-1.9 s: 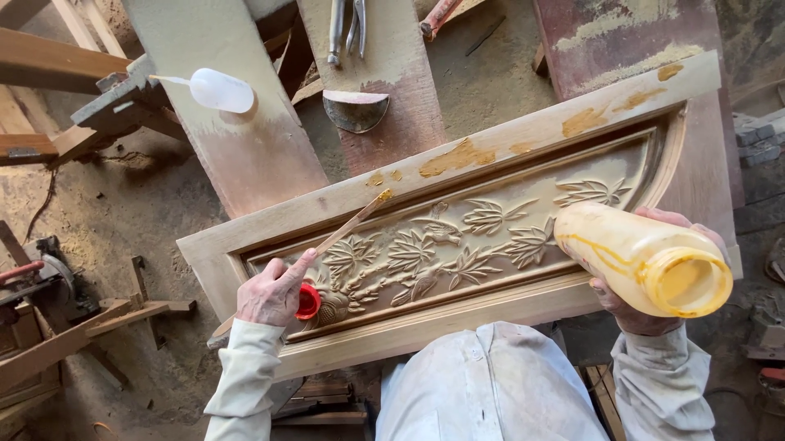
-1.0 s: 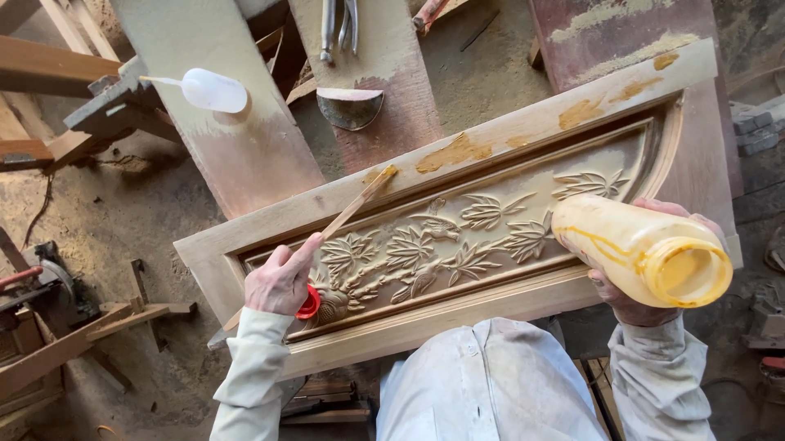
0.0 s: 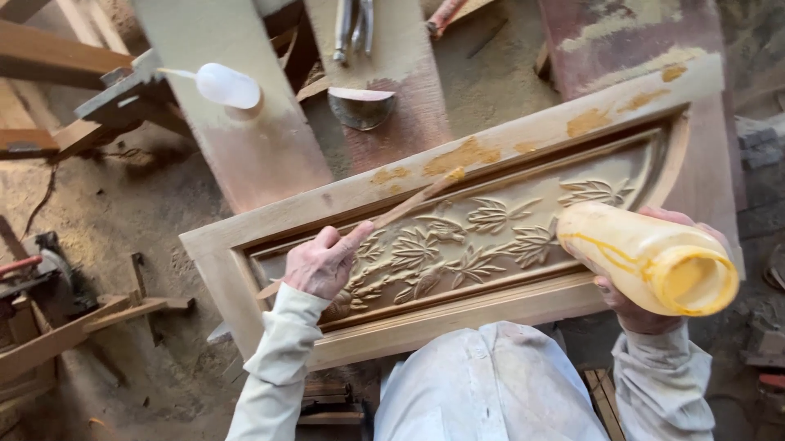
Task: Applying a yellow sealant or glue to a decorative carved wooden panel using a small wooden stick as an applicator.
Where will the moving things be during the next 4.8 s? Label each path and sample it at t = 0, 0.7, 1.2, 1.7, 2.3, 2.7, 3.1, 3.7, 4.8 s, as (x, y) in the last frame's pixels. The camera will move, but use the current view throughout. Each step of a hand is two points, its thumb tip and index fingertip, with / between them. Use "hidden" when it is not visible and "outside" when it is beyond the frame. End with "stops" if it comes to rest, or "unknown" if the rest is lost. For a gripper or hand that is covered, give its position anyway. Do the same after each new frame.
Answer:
thin wooden applicator stick: (361, 233) (260, 283) (268, 277) (261, 271) (221, 269) (220, 278) (227, 370) (323, 339) (240, 352)
open plastic bottle of yellow glue: (645, 257) (633, 255) (635, 253) (604, 271) (512, 286) (509, 287) (434, 288) (423, 285) (427, 286)
left hand: (350, 245)/(361, 225) (256, 293)/(264, 275) (262, 289)/(272, 270) (253, 280)/(263, 262) (223, 271)/(245, 251) (213, 284)/(235, 268) (286, 362)/(283, 350) (368, 329)/(359, 311) (265, 340)/(274, 324)
right hand: (586, 274)/(679, 225) (595, 272)/(647, 217) (603, 269)/(659, 216) (552, 285)/(623, 230) (476, 297)/(549, 260) (458, 296)/(523, 253) (404, 306)/(441, 279) (405, 295)/(429, 270) (403, 296)/(433, 273)

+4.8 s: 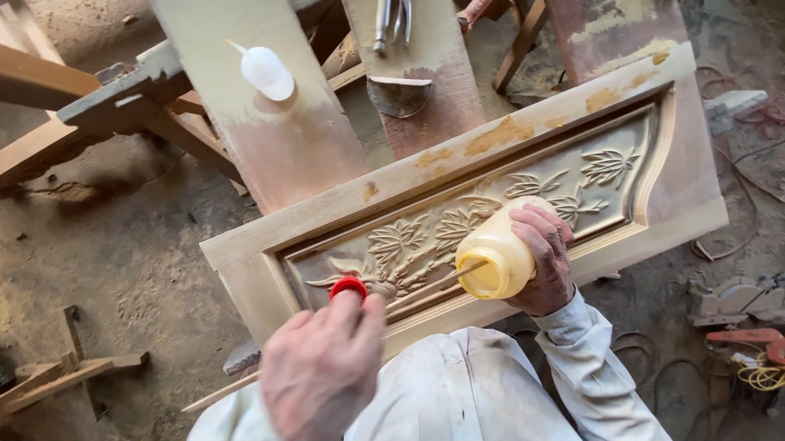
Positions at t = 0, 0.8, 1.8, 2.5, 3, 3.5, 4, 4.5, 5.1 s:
thin wooden applicator stick: (343, 332) (362, 308) (270, 265) (279, 256) (264, 265) (256, 272) (261, 265) (248, 272) (260, 262)
open plastic bottle of yellow glue: (505, 247) (520, 244) (542, 237) (551, 237) (556, 237) stops
left hand: (370, 314)/(372, 299) (340, 321)/(349, 298) (260, 278)/(273, 266) (265, 271)/(281, 256) (251, 279)/(270, 263) (240, 283)/(258, 264) (248, 275)/(263, 259) (237, 281)/(250, 265) (249, 273)/(261, 258)
right hand: (474, 266)/(517, 230) (486, 266)/(539, 218) (500, 254)/(563, 205) (506, 253)/(571, 200) (509, 251)/(578, 200) (519, 264)/(584, 209) stops

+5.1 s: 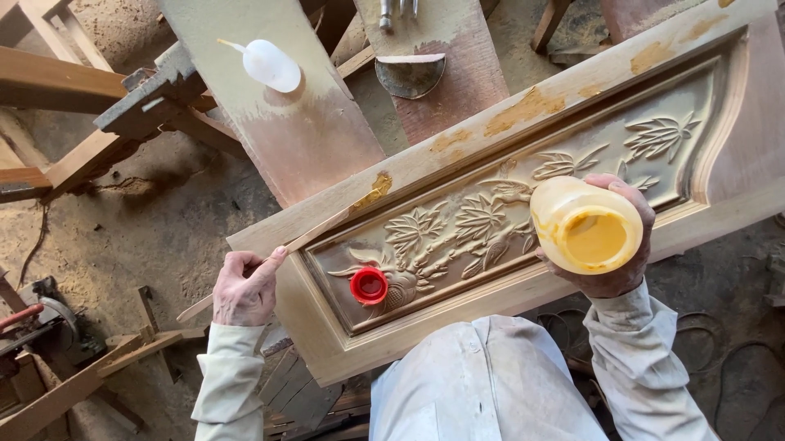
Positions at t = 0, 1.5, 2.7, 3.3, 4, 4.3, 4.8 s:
thin wooden applicator stick: (280, 254) (295, 248) (283, 260) (283, 261) (301, 246) (353, 206) (379, 188)
left hand: (271, 264)/(280, 251) (287, 257)/(295, 241) (279, 269)/(286, 250) (278, 271)/(284, 253) (292, 257)/(300, 239) (349, 216)/(368, 196) (380, 200)/(399, 180)

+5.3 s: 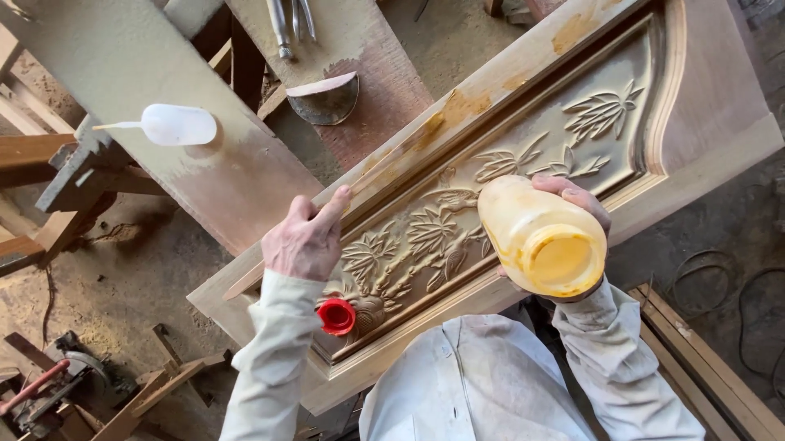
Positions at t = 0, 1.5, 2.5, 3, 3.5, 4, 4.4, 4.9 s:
thin wooden applicator stick: (337, 203) (317, 214) (346, 180) (234, 320) (248, 318) (240, 321) (245, 314) (249, 310)
left hand: (335, 214)/(351, 192) (315, 224)/(340, 205) (341, 195)/(345, 174) (240, 319)/(243, 300) (257, 314)/(258, 296) (248, 318)/(249, 300) (258, 309)/(261, 291) (260, 304)/(262, 287)
right hand: (488, 261)/(572, 190) (503, 264)/(581, 187) (507, 273)/(586, 190) (505, 277)/(577, 195) (507, 262)/(563, 185) (507, 266)/(573, 188) (506, 263)/(562, 185) (507, 270)/(576, 190)

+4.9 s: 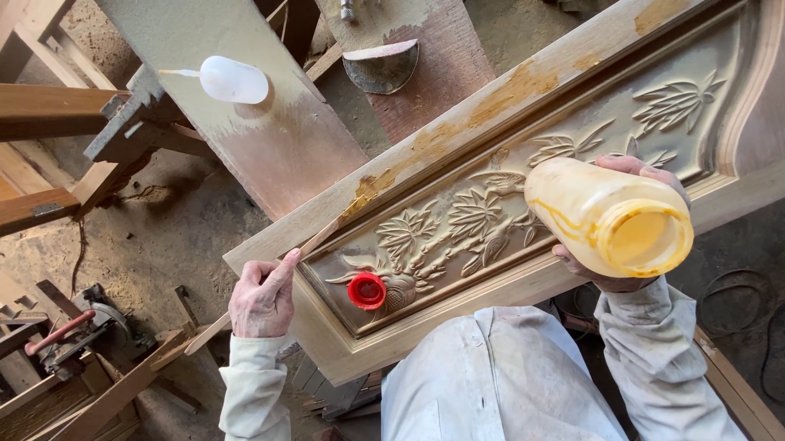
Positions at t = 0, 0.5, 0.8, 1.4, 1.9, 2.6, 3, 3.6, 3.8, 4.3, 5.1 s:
thin wooden applicator stick: (278, 273) (275, 278) (280, 271) (295, 251) (295, 252) (279, 262) (303, 246) (299, 250) (301, 249) (303, 247) (275, 277)
left hand: (290, 269)/(293, 252) (284, 273)/(289, 257) (284, 272)/(289, 255) (304, 250)/(311, 234) (303, 253)/(309, 235) (289, 260)/(293, 242) (309, 245)/(309, 225) (309, 243)/(311, 226) (309, 243)/(311, 225) (313, 240)/(313, 223) (287, 268)/(285, 250)

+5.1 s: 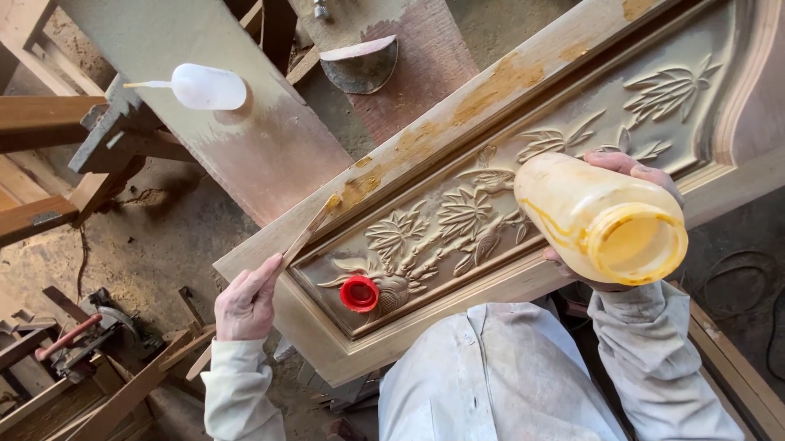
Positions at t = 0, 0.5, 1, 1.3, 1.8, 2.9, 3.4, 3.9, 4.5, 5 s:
thin wooden applicator stick: (267, 283) (281, 267) (278, 276) (275, 283) (297, 257) (273, 278) (279, 279) (269, 286) (276, 279) (278, 277)
left hand: (279, 273)/(277, 256) (296, 262)/(296, 245) (290, 272)/(288, 256) (288, 276)/(287, 260) (307, 250)/(309, 234) (282, 273)/(286, 260) (284, 277)/(291, 264) (279, 283)/(280, 269) (284, 277)/(284, 266) (284, 278)/(285, 265)

